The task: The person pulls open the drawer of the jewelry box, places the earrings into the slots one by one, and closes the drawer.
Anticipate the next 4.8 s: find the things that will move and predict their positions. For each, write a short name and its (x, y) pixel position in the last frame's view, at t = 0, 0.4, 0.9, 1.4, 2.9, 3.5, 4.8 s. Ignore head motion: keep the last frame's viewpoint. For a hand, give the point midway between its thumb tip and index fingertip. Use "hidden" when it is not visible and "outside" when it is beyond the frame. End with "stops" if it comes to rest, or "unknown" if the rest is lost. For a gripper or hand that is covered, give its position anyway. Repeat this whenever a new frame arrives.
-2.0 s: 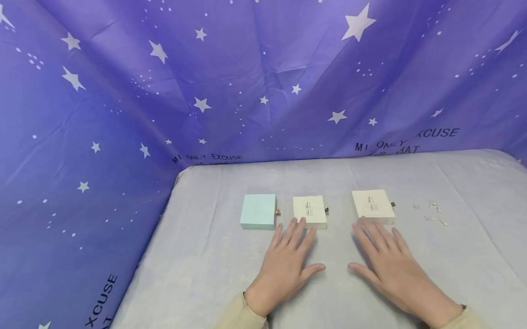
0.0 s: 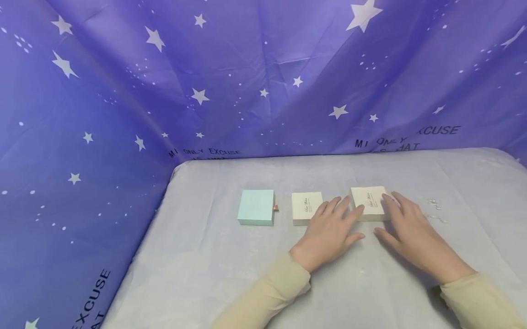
cream jewelry box with sliding drawer: (371, 203) (371, 203) (371, 202) (371, 201) (369, 209) (363, 216) (348, 234)
left hand: (371, 220) (371, 211) (371, 204) (370, 205) (369, 214) (364, 221) (349, 238)
right hand: (390, 213) (386, 210) (387, 207) (385, 211) (388, 215) (383, 222) (369, 242)

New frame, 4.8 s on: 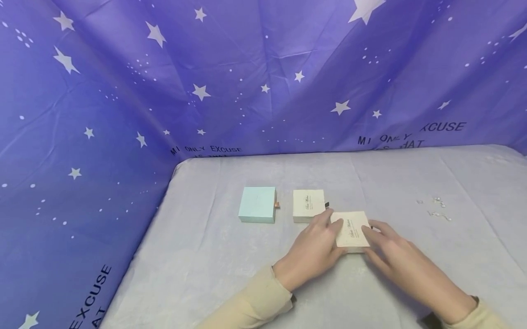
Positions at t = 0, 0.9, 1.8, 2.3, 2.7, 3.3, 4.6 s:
cream jewelry box with sliding drawer: (350, 231) (336, 240) stops
left hand: (351, 236) (338, 247) stops
right hand: (372, 240) (357, 250) (355, 252) (355, 249) (359, 239) (359, 242) (366, 244)

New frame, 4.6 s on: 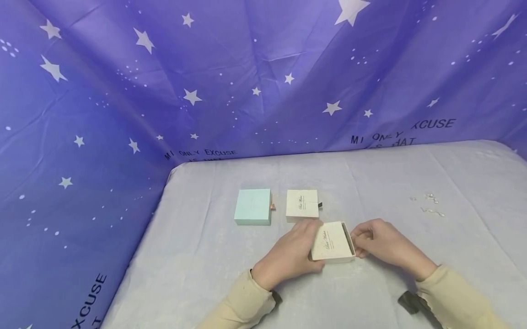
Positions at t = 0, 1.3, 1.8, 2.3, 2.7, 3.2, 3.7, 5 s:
right hand: (361, 242) (385, 239) (386, 240) (390, 241) (390, 240) (392, 231) (408, 220) (431, 211)

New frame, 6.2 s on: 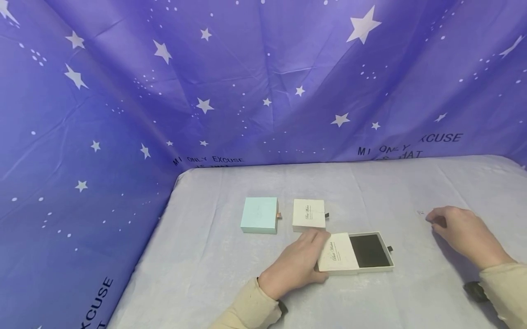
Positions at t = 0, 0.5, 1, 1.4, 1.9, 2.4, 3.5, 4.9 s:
small silver earring: hidden hidden hidden hidden (401, 231) (390, 236) hidden hidden
right hand: (441, 224) (439, 221) (431, 223) (421, 226) (409, 235) (397, 240) (385, 248) (370, 249)

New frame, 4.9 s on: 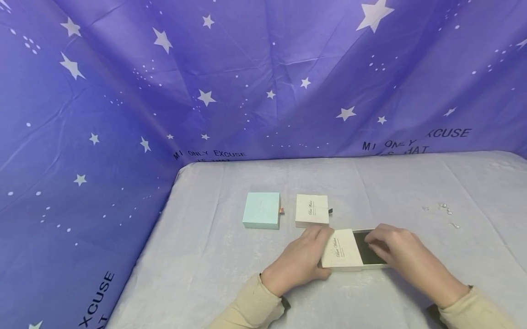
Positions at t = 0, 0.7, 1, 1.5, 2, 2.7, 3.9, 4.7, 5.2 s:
right hand: (376, 246) (366, 248) (366, 247) (365, 246) (375, 237) (377, 239) (378, 246) stops

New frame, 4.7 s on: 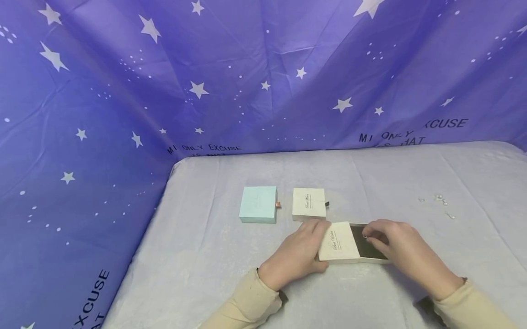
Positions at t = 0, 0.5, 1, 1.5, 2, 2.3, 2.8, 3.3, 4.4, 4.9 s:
small silver earring: (450, 216) (450, 216) (450, 216) (450, 216) hidden hidden hidden hidden (420, 219) (403, 229)
right hand: (373, 240) (375, 239) (377, 239) (396, 222) (425, 213) (445, 213) (454, 218) (459, 215) (429, 220) (410, 231)

